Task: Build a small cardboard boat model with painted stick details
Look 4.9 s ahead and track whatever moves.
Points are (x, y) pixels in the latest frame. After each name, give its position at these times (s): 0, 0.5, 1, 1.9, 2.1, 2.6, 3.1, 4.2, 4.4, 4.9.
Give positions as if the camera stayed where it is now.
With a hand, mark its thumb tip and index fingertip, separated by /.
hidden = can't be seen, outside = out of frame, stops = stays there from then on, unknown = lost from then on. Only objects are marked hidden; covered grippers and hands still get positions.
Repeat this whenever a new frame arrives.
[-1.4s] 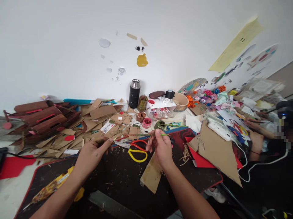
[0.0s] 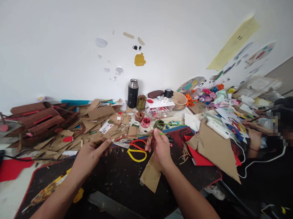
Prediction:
left hand: (113, 139)/(109, 151) (113, 139)/(108, 152) (113, 139)/(109, 151) (99, 134)/(94, 139) (99, 131)/(94, 136) (103, 130)/(98, 133) (108, 130)/(100, 133) (107, 126)/(105, 127) stops

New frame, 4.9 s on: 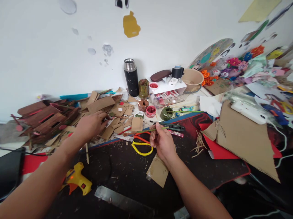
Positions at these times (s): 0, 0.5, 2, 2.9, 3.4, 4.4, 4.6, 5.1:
thin green paintbrush: (150, 130) (151, 129) (149, 129) (148, 130) (149, 131) (142, 133) (142, 133) (147, 134)
left hand: (109, 119)/(107, 119) (109, 121)/(107, 121) (110, 137)/(110, 138) (106, 139)/(107, 138) (106, 141)/(107, 141) (109, 142)/(108, 142) (109, 142)/(107, 142) (105, 142)/(106, 141)
right hand: (157, 121)/(152, 130) (158, 121)/(152, 128) (157, 122)/(150, 128) (154, 123)/(148, 128) (156, 123)/(151, 129) (150, 124)/(144, 131) (151, 125)/(145, 132) (155, 126)/(150, 135)

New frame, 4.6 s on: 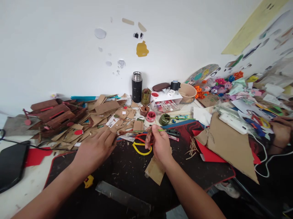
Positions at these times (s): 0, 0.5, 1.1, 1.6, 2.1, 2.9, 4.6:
left hand: (115, 138)/(113, 139) (112, 138)/(111, 138) (117, 139)/(112, 145) (115, 136)/(104, 147) stops

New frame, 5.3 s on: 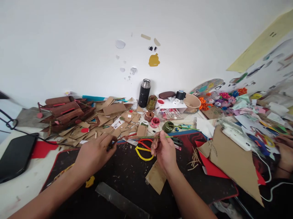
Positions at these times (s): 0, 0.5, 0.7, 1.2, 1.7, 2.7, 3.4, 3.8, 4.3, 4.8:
left hand: (114, 142)/(114, 141) (115, 143)/(115, 143) (117, 145)/(117, 143) (116, 146)/(116, 146) (116, 145)/(115, 146) (113, 144)/(113, 144) (112, 133)/(110, 133) (114, 124)/(111, 123) (112, 123)/(110, 123) (111, 123)/(110, 124)

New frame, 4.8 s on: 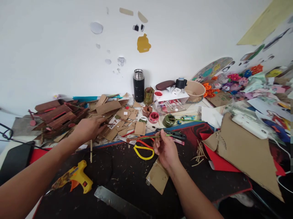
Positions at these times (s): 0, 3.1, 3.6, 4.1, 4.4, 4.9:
thin green paintbrush: (155, 137) (162, 103) (168, 107) (189, 121) stops
right hand: (161, 129)/(156, 136) (156, 99)/(158, 103) (169, 103)/(167, 111) (148, 140)/(146, 145) stops

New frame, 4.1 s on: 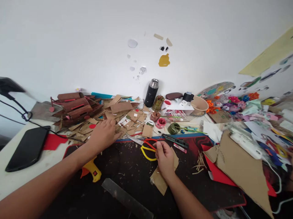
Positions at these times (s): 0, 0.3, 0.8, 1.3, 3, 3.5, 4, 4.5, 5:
yellow hot glue gun: (90, 167) (90, 167) (90, 167) (90, 167) (90, 167) (83, 164) (73, 163) (37, 171) (45, 175)
left hand: (121, 131)/(116, 126) (124, 130)/(117, 124) (126, 128)/(119, 123) (124, 122)/(119, 119) unknown

